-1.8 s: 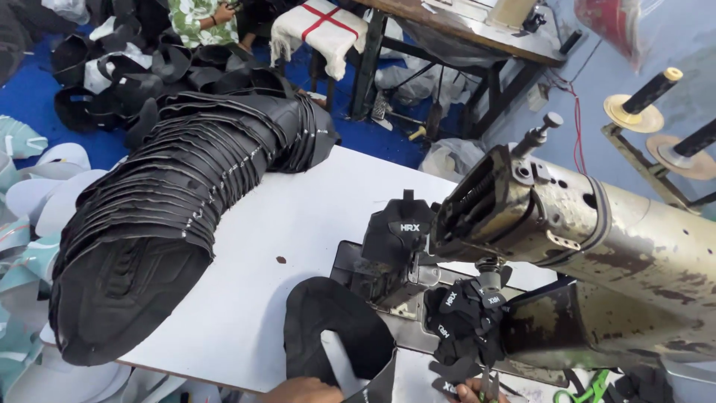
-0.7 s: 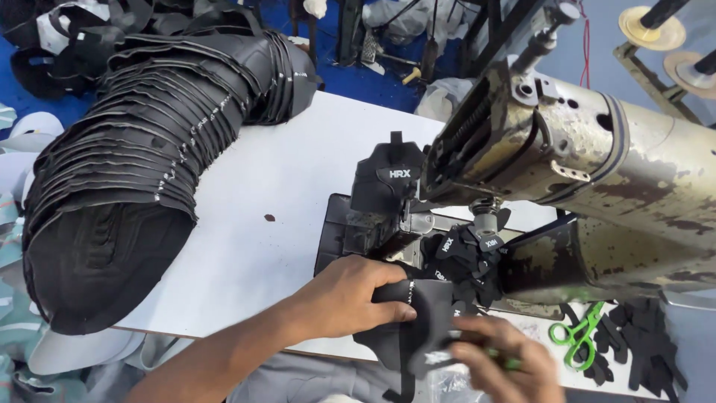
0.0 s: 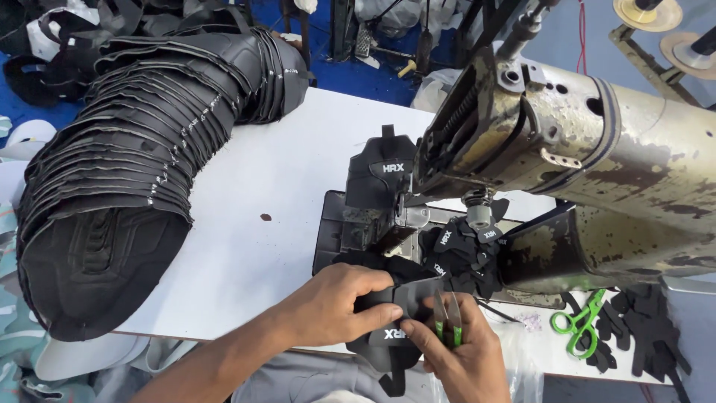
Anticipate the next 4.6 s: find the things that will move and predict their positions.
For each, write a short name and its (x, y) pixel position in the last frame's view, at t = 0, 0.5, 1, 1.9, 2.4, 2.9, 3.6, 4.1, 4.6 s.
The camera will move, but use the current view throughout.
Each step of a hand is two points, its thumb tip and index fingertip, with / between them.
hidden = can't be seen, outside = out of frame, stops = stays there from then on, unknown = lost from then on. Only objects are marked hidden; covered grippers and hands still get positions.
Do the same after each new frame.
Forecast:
black shoe upper: (386, 302) (387, 310) (382, 310) (382, 307) (386, 304) (385, 302) (386, 293) (388, 255) (384, 236)
black HRX heel patch with strap: (401, 327) (391, 323) (386, 322) (385, 318) (386, 318) (385, 314) (384, 306) (385, 256) (386, 233)
green-handled thread snips: (447, 321) (453, 299) (441, 294) (437, 292) (441, 291) (442, 289) (441, 281) (440, 231) hidden
left hand: (398, 314)/(381, 306) (391, 309)/(374, 298) (384, 309)/(364, 304) (376, 317)/(359, 298) (377, 317)/(361, 300) (377, 313)/(360, 295) (381, 287)/(358, 285) (382, 236)/(366, 240) (384, 215)/(383, 219)
right hand: (407, 321)/(426, 305) (408, 328)/(425, 286) (394, 321)/(420, 281) (392, 315)/(421, 281) (399, 322)/(423, 293) (400, 318)/(427, 288) (399, 308)/(425, 279) (404, 257)/(425, 227) (403, 228)/(412, 205)

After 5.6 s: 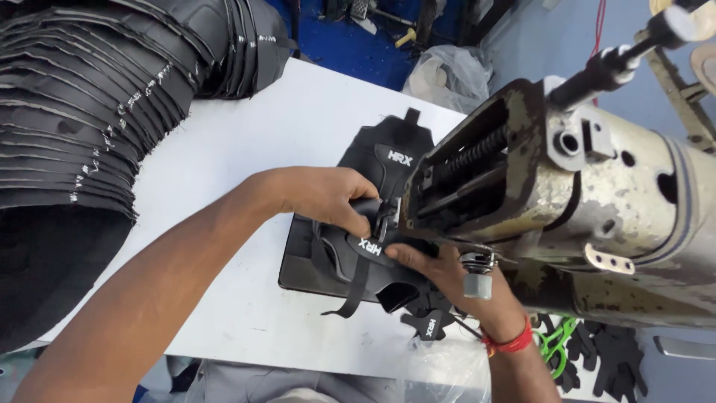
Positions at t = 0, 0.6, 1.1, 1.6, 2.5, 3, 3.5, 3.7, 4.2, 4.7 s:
black shoe upper: (369, 260) (373, 257) (379, 259) (367, 253) (367, 245) (367, 265) (367, 265) (367, 265) (356, 276) (359, 279)
black HRX heel patch with strap: (370, 245) (373, 243) (371, 231) (374, 214) (365, 224) (365, 240) (365, 240) (365, 240) hidden hidden
black shoe upper with HRX patch: (389, 160) (389, 160) (389, 160) (389, 160) (389, 160) (389, 160) (316, 195) (302, 184) (319, 141) (410, 61)
green-handled thread snips: hidden (434, 248) (432, 261) (431, 255) hidden hidden hidden hidden hidden (353, 272)
left hand: (361, 237)/(364, 230) (381, 261)/(371, 220) (370, 244)/(373, 200) (376, 231)/(387, 194) (369, 240)/(354, 206) (358, 202)/(350, 189) (319, 250)/(306, 246) (313, 240)/(305, 221) (285, 227)/(281, 217) (269, 163)/(247, 124)
right hand: (399, 260)/(404, 237) (396, 255)/(411, 234) (404, 253)/(421, 236) (405, 241)/(419, 232) (415, 221)/(414, 204) (430, 236)/(427, 217) (498, 282)/(483, 277) (441, 320)/(455, 306) (324, 246)/(362, 245) (321, 268)/(364, 258)

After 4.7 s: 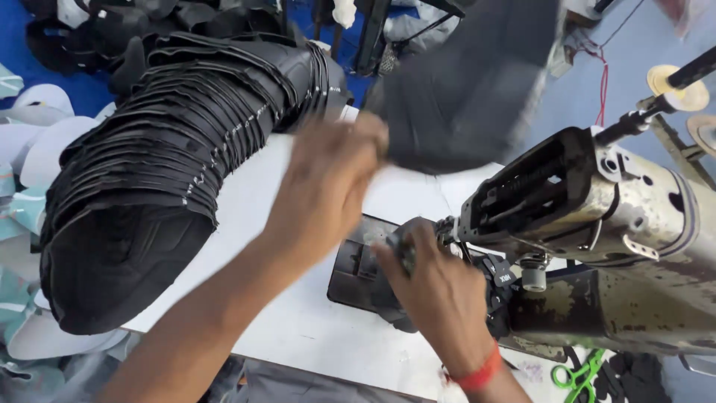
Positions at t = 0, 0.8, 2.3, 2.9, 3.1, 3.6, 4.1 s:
green-handled thread snips: (407, 260) (488, 274) (475, 266) (476, 262) (473, 262) (477, 284) (484, 271)
left hand: (371, 158)/(369, 127) (409, 278)/(420, 239) (418, 258)/(415, 243) stops
right hand: (382, 255)/(415, 250) (464, 274)/(458, 255) (450, 254)/(448, 256) (447, 251)/(444, 258) (444, 253)/(443, 256) (484, 253)/(464, 252) (450, 262)/(449, 256)

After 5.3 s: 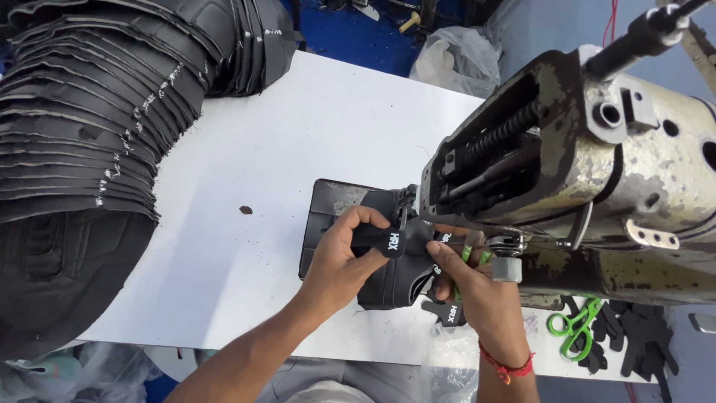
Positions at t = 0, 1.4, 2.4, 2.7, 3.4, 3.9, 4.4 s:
black shoe upper: (394, 257) (376, 242) (382, 224) (379, 213) (386, 209) (382, 203) (382, 199)
black HRX heel patch with strap: (396, 241) (384, 239) (390, 227) (387, 214) (390, 210) (388, 192) (386, 188)
green-handled thread snips: (473, 253) (450, 251) (463, 239) (455, 251) (421, 304) (430, 280) (441, 270)
left hand: (393, 245)/(386, 230) (381, 238)/(380, 232) (382, 221)/(383, 211) (381, 213)/(382, 200) (389, 228)/(382, 195) (387, 217)/(380, 178) (384, 213)/(373, 178)
right hand: (437, 247)/(436, 235) (415, 246)/(420, 224) (429, 238)/(417, 223) (426, 247)/(435, 229) (394, 275)/(406, 249) (405, 255)/(413, 227) (413, 247)/(418, 220)

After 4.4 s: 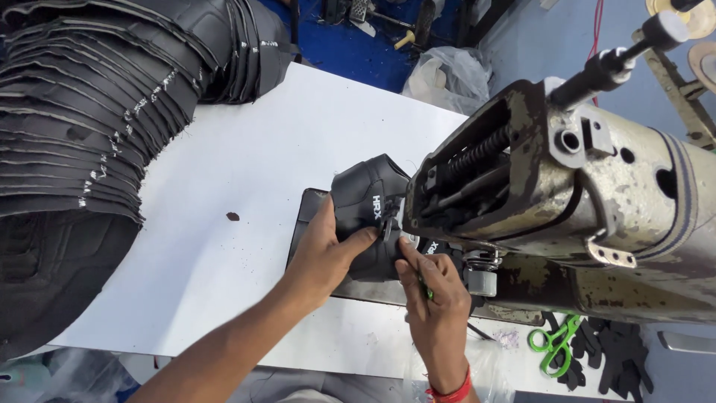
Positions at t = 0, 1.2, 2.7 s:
black shoe upper: (373, 217) (359, 253) (371, 230)
black HRX heel patch with strap: (377, 207) (373, 230) (386, 207)
green-handled thread snips: (428, 290) (407, 290) (423, 280)
left hand: (374, 232)/(365, 196) (374, 247)/(377, 211) (383, 207)/(401, 177)
right hand: (402, 266)/(407, 239) (423, 295)/(403, 245) (433, 262)/(422, 235)

